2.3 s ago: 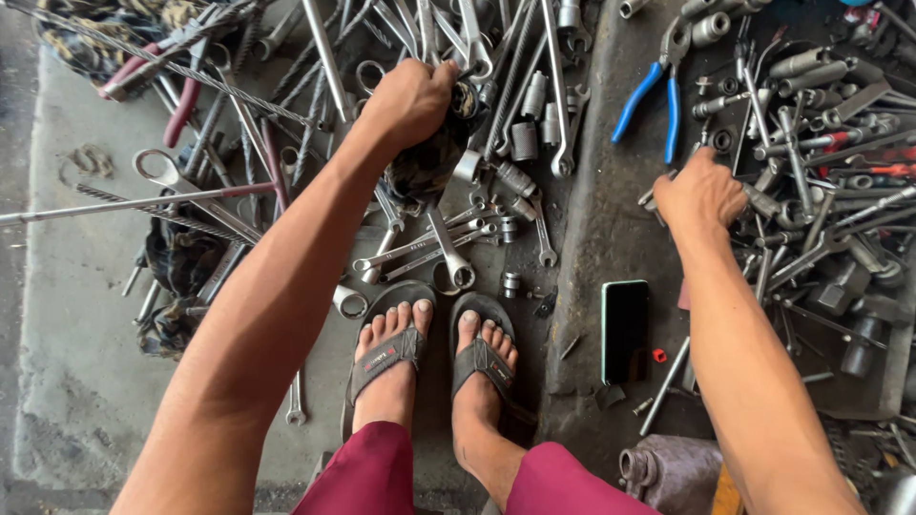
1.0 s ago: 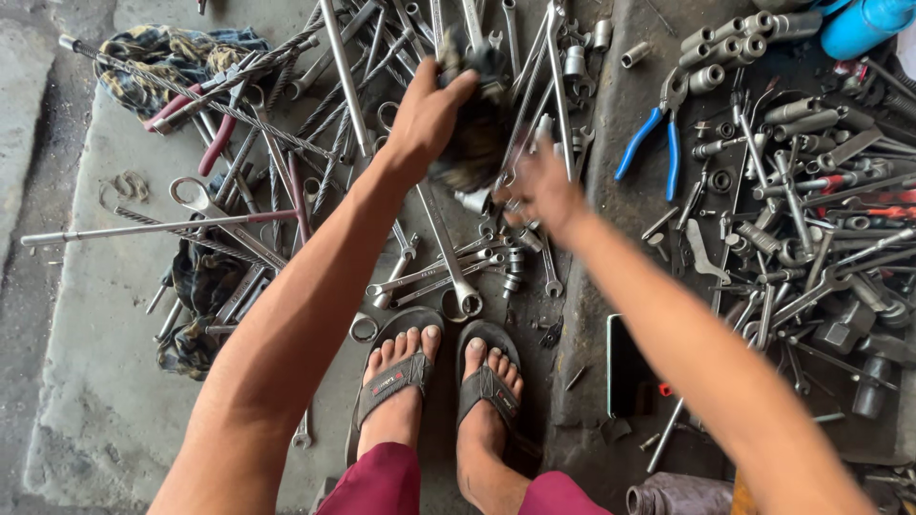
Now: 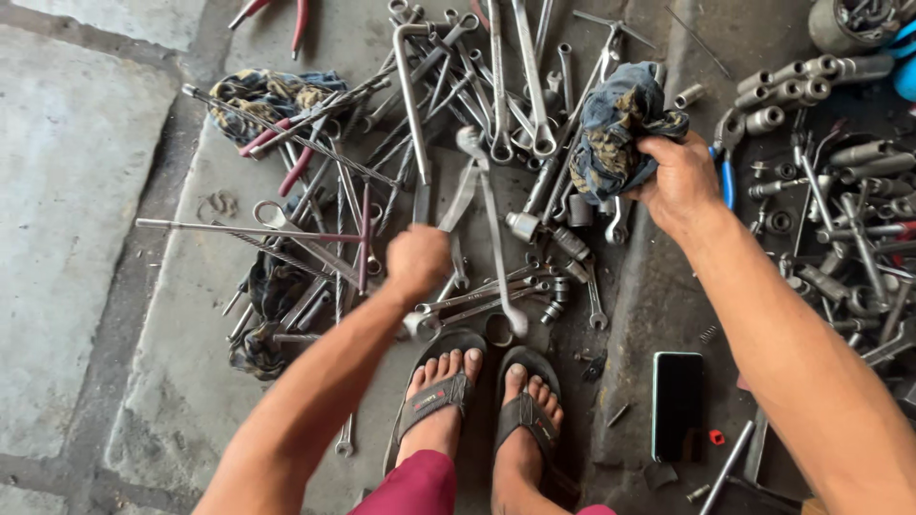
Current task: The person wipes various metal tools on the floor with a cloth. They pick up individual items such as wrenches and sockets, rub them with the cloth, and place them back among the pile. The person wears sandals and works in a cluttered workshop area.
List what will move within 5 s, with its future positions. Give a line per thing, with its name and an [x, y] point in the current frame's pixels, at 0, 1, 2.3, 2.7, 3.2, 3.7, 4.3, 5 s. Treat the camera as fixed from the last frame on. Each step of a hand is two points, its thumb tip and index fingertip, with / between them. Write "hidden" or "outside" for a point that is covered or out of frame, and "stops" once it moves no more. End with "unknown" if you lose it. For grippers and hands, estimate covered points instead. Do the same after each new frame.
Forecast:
large blue plaid rag: [618, 132] [616, 143] [603, 135] [612, 134] [619, 127] [607, 79] [649, 53] [609, 99]
small dark plaid rag: [269, 308] [258, 281] [455, 219] [511, 182] [581, 205] stops
dark long socket: hidden hidden [466, 101] [542, 51] [542, 78] [560, 79] hidden hidden
chrome double ring wrench: [445, 243] [508, 309] stops
left hand: [442, 257]/[434, 253] [299, 344]/[252, 307] [485, 150]/[466, 110] [570, 85]/[541, 57] [546, 87]/[541, 59] [550, 54]/[526, 86] [590, 84]/[575, 137] [595, 98]/[560, 129]
right hand: [644, 135]/[631, 115] [640, 146]/[624, 128] [636, 143]/[618, 124] [648, 133]/[618, 122] [666, 107]/[619, 104] [649, 74]/[618, 56] [623, 85]/[622, 103] [614, 91]/[585, 111]

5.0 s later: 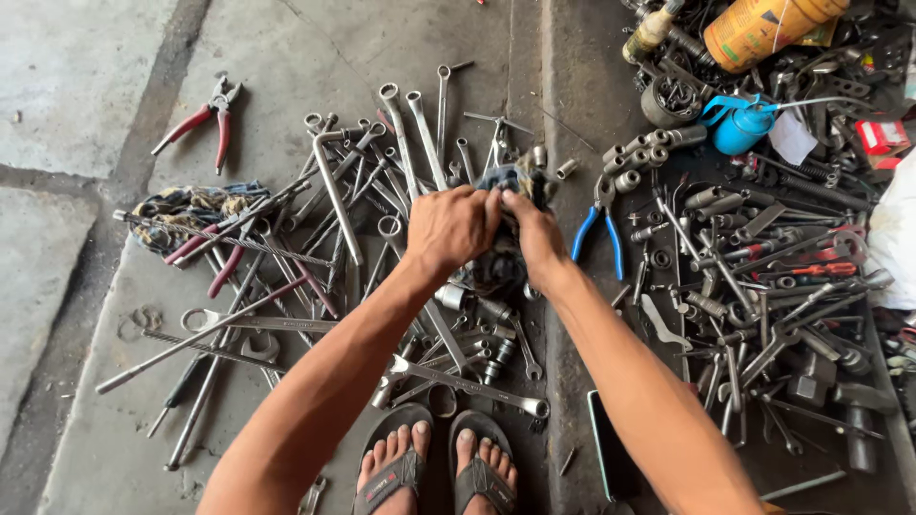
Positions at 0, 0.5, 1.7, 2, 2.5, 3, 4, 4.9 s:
large blue plaid rag: [508, 193] [532, 206] [524, 188] [509, 226] [489, 226] [470, 234] [488, 301] [428, 288]
dark long socket: hidden [447, 180] hidden hidden hidden [461, 200] [647, 288] hidden
left hand: [495, 193]/[476, 218] [430, 184]/[456, 208] [476, 237]/[473, 240] [479, 214]/[459, 254] [452, 205]/[471, 236] [442, 203]/[447, 252] [499, 247]/[463, 286] [426, 206]/[417, 240]
right hand: [510, 187]/[493, 204] [552, 191]/[521, 187] [507, 223]/[515, 239] [508, 222]/[502, 233] [455, 275]/[453, 276] [488, 238]/[494, 241] [639, 276]/[637, 285] [731, 264]/[729, 245]

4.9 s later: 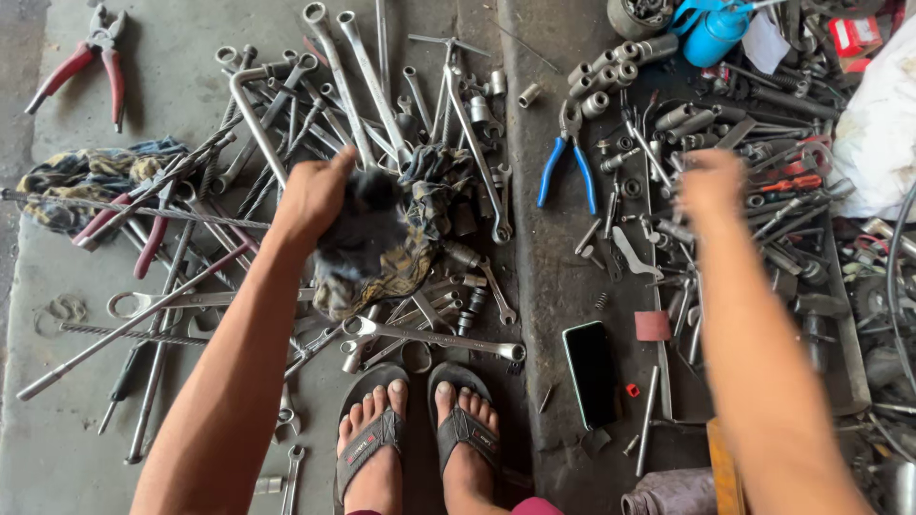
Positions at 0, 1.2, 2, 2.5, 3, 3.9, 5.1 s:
large blue plaid rag: [369, 243] [497, 66] [517, 122] [514, 123] [496, 126] [504, 130] [503, 137]
flat dark metal file: hidden hidden [300, 243] [300, 243] [300, 243] hidden [314, 358]
twisted-shaft T-handle wrench: [136, 210] [136, 210] [136, 210] [91, 232] [67, 242] stops
left hand: [352, 148]/[349, 188] [303, 49]/[315, 71] [285, 237]/[268, 226] [232, 215]/[172, 178] [313, 257]/[298, 270] [344, 252]/[331, 247] [301, 336]/[286, 336]
right hand: [688, 181]/[688, 159] outside [542, 92]/[497, 92] [541, 92]/[495, 94] [520, 99]/[480, 106] [525, 98]/[482, 104] [529, 102]/[483, 105]

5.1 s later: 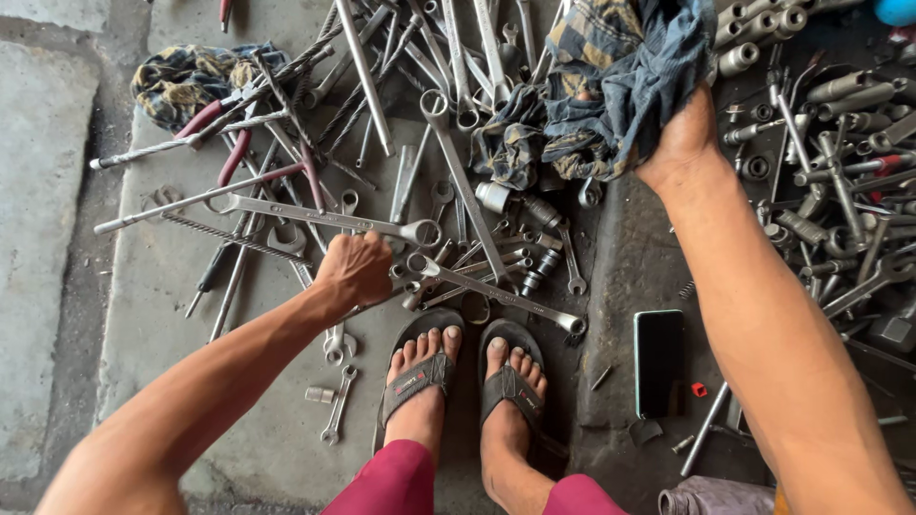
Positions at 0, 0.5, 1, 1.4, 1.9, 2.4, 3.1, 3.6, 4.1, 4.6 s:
large blue plaid rag: [630, 83] [574, 93] [593, 74] [597, 77] [543, 97] [527, 118] [577, 111] [664, 61] [589, 74] [575, 122]
flat dark metal file: [384, 293] [467, 92] [590, 20] [578, 40] hidden hidden hidden [584, 136] [648, 136] hidden
left hand: [374, 269]/[361, 266] [475, 121]/[475, 139] [540, 93]/[536, 86] [541, 130]/[518, 119] [527, 131]/[528, 129] [540, 161]/[516, 183] [545, 113]/[532, 113] [526, 154]/[517, 165] [575, 162]/[555, 166] [553, 122]/[531, 102]
right hand: [675, 40]/[614, 39] [617, 73]/[578, 82] [629, 64]/[577, 54] [627, 69]/[566, 59] [589, 98]/[579, 66] [539, 107]/[553, 139] [627, 61]/[588, 83] [686, 20]/[642, 28] outside [585, 76]/[556, 71]

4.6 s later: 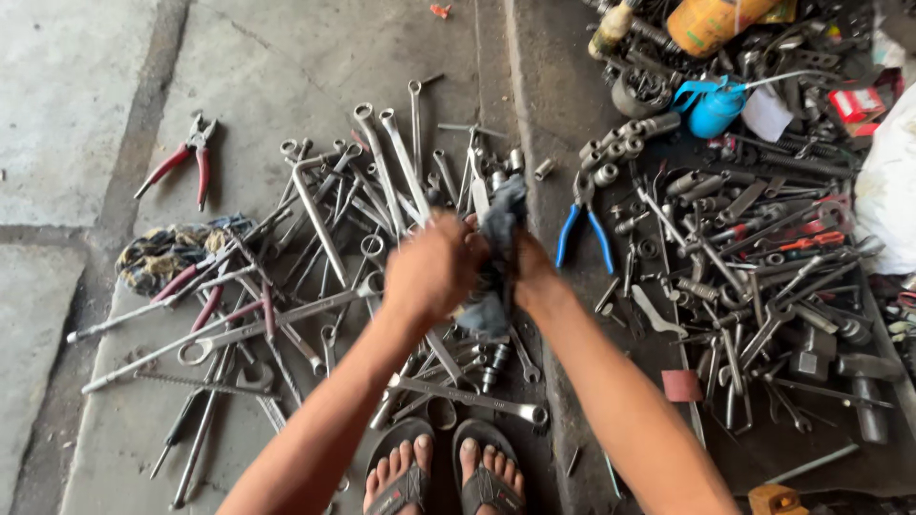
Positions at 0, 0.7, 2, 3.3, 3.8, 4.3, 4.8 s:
large blue plaid rag: [497, 250] [492, 264] [494, 220] [470, 278] [436, 274] [496, 187] [434, 182]
small dark plaid rag: [448, 239] [448, 239] [448, 239] [448, 239] [448, 239] [460, 258] [471, 275]
flat dark metal file: hidden hidden [496, 263] hidden [755, 228] hidden hidden
left hand: [474, 251]/[457, 240] [463, 253]/[457, 249] [495, 275]/[482, 272] [483, 312]/[466, 299] [430, 256]/[405, 247] [496, 120]/[482, 109] [424, 184]/[407, 156]
right hand: [496, 219]/[475, 218] [503, 231]/[488, 236] [529, 184]/[514, 191] [478, 265]/[473, 266] [749, 247]/[738, 245] [524, 200]/[476, 205] [464, 237]/[475, 202]

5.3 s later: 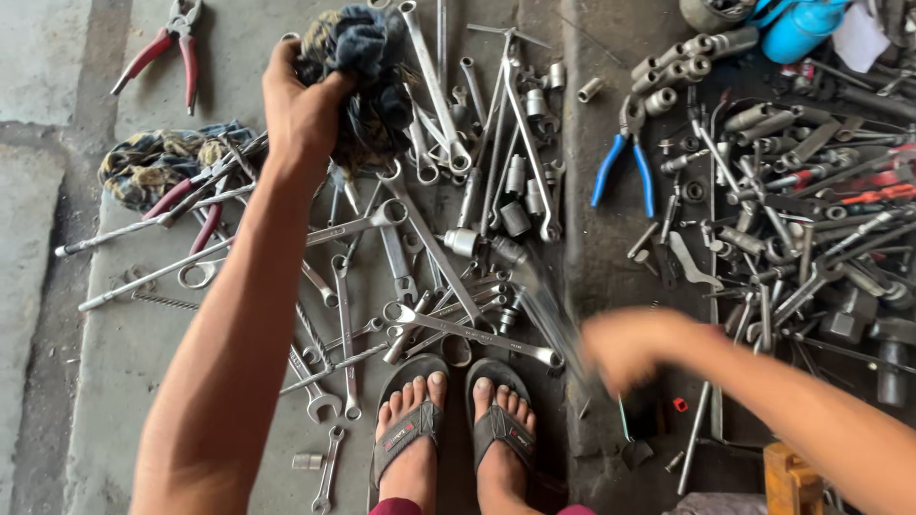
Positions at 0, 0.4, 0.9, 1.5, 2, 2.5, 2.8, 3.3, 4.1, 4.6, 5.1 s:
large blue plaid rag: [365, 79] [425, 88] [611, 99] [660, 171] [640, 198] [548, 188] [501, 256] [530, 292] [531, 200] [522, 231] [499, 281]
small dark plaid rag: [551, 322] [610, 504] stops
chunky silver socket: [461, 242] [461, 242] [461, 242] [461, 242] [503, 199] hidden hidden hidden [480, 223] hidden hidden
left hand: [345, 75]/[324, 48] [417, 78]/[389, 27] [504, 150]/[485, 116] [514, 251]/[522, 236] [524, 213]/[507, 185] [519, 200]/[509, 199] [520, 234]/[522, 251] [507, 229]/[497, 235] [500, 240]/[475, 193] [508, 230]/[480, 229] [491, 234]/[505, 254]
right hand: [619, 390]/[602, 377] [575, 373]/[569, 342] [664, 66]/[619, 67] [711, 156]/[665, 131] [654, 203]/[617, 180] [540, 190]/[522, 200] [506, 260]/[521, 234] [521, 229]/[497, 249] [533, 199]/[516, 195] [519, 209]/[498, 218] [491, 268]/[513, 248]

